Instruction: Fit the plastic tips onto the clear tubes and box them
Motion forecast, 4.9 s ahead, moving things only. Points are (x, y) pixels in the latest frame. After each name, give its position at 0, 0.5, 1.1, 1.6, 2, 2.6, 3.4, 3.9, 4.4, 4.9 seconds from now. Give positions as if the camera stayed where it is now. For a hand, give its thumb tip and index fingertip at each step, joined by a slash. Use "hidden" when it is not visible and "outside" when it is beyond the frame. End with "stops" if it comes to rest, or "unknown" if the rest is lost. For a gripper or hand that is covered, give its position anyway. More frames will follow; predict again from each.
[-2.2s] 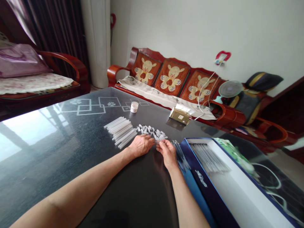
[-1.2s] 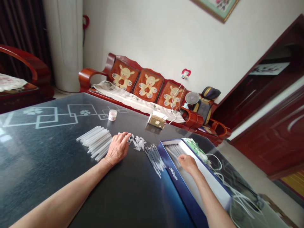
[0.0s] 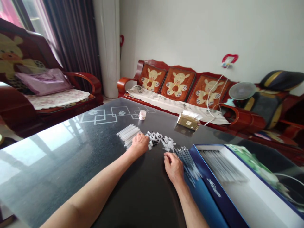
clear plastic pen tube: hidden hidden hidden (160, 150) (160, 149) (164, 149) (172, 180) (163, 149) (165, 150) (164, 152)
thin pen refill: hidden hidden hidden hidden hidden (182, 151) (201, 158) (188, 152) (186, 155) (182, 153)
left hand: (146, 143)/(146, 143) (144, 144)/(145, 144) (148, 141)/(150, 140) (161, 153)/(165, 153) (164, 150)/(168, 148) (168, 150)/(163, 155) (169, 182)/(168, 179) (163, 151)/(161, 148) (166, 152)/(169, 148) (170, 155)/(174, 155)
right hand: (167, 156)/(163, 155) (167, 157)/(163, 155) (172, 155)/(167, 153) (176, 157)/(176, 157) (178, 156)/(177, 158) (183, 151)/(183, 147) (192, 150)/(191, 149) (193, 150)/(185, 148) (185, 150)/(180, 151) (174, 151)/(170, 145)

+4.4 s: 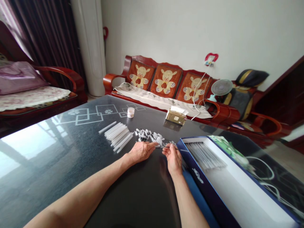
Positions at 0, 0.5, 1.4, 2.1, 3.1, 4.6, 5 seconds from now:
clear plastic pen tube: (153, 146) (152, 148) (149, 142) (134, 128) (150, 143) (145, 143) (145, 143)
left hand: (155, 148)/(158, 143) (158, 151)/(162, 150) (152, 141)/(156, 134) (137, 126)/(138, 123) (152, 145)/(156, 142) (153, 146)/(154, 145) (153, 146)/(153, 147)
right hand: (172, 144)/(168, 145) (162, 146)/(158, 141) (164, 145)/(162, 145) (145, 141)/(142, 141) (159, 143)/(159, 141) (157, 143)/(155, 147) (156, 144)/(155, 147)

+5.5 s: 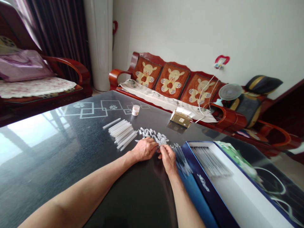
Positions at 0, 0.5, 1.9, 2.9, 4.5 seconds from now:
clear plastic pen tube: (149, 144) (149, 144) (146, 134) (140, 126) (157, 145)
left hand: (157, 148)/(157, 148) (157, 148)/(157, 148) (150, 131)/(151, 131) (142, 124)/(144, 129) (157, 147)/(155, 152)
right hand: (161, 145)/(159, 148) (161, 146)/(159, 148) (159, 146)/(156, 147) (144, 142)/(143, 143) unknown

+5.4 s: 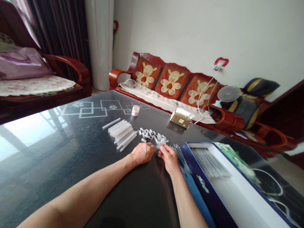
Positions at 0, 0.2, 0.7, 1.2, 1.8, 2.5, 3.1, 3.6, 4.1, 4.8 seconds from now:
clear plastic pen tube: (156, 147) (156, 147) (155, 146) (149, 137) (131, 121) (150, 142) (203, 152) hidden hidden hidden
clear plastic pen tube: hidden hidden hidden hidden hidden hidden hidden hidden (126, 136) (141, 138)
thin pen refill: hidden hidden hidden (157, 149) (157, 149) (157, 149) (157, 149) (157, 149) (157, 149) (168, 141)
left hand: (155, 150)/(151, 152) (155, 150)/(151, 152) (155, 150)/(153, 151) (149, 137)/(149, 138) (131, 123)/(130, 125) (153, 148)/(154, 145) (139, 130)/(140, 130) (129, 136)/(128, 137) (133, 134)/(132, 133) (150, 135)/(149, 133)

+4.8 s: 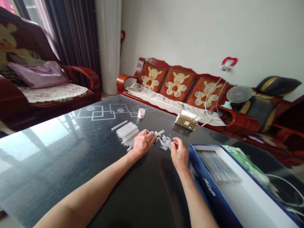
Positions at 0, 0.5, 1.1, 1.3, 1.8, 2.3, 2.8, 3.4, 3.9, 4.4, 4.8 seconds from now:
clear plastic pen tube: (146, 139) (158, 144) (157, 145) (155, 146) (155, 150) (152, 149) (152, 148) (152, 148) (150, 149) stops
thin pen refill: (172, 142) (182, 152) (183, 150) (181, 150) (169, 150) (170, 149) (168, 147) hidden hidden hidden hidden
left hand: (155, 137)/(154, 135) (164, 147)/(165, 142) (164, 146)/(166, 142) (164, 147)/(166, 144) (168, 151)/(166, 151) (165, 150)/(162, 152) (162, 148)/(164, 144) (160, 148)/(161, 148) (160, 148)/(159, 149) stops
right hand: (172, 142)/(172, 139) (177, 146)/(173, 146) (179, 145)/(177, 145) (178, 145)/(175, 145) (174, 145)/(170, 145) (180, 146)/(177, 144) (179, 146)/(180, 146) (167, 146)/(166, 146) (164, 150)/(161, 147) (164, 138)/(161, 136) (164, 138)/(161, 137)

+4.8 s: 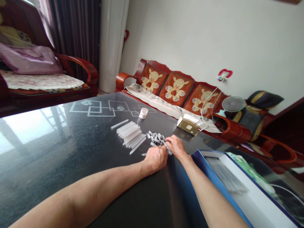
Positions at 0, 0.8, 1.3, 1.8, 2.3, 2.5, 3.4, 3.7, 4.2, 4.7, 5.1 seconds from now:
small plastic pen tip: (165, 141) (169, 147) (173, 153) stops

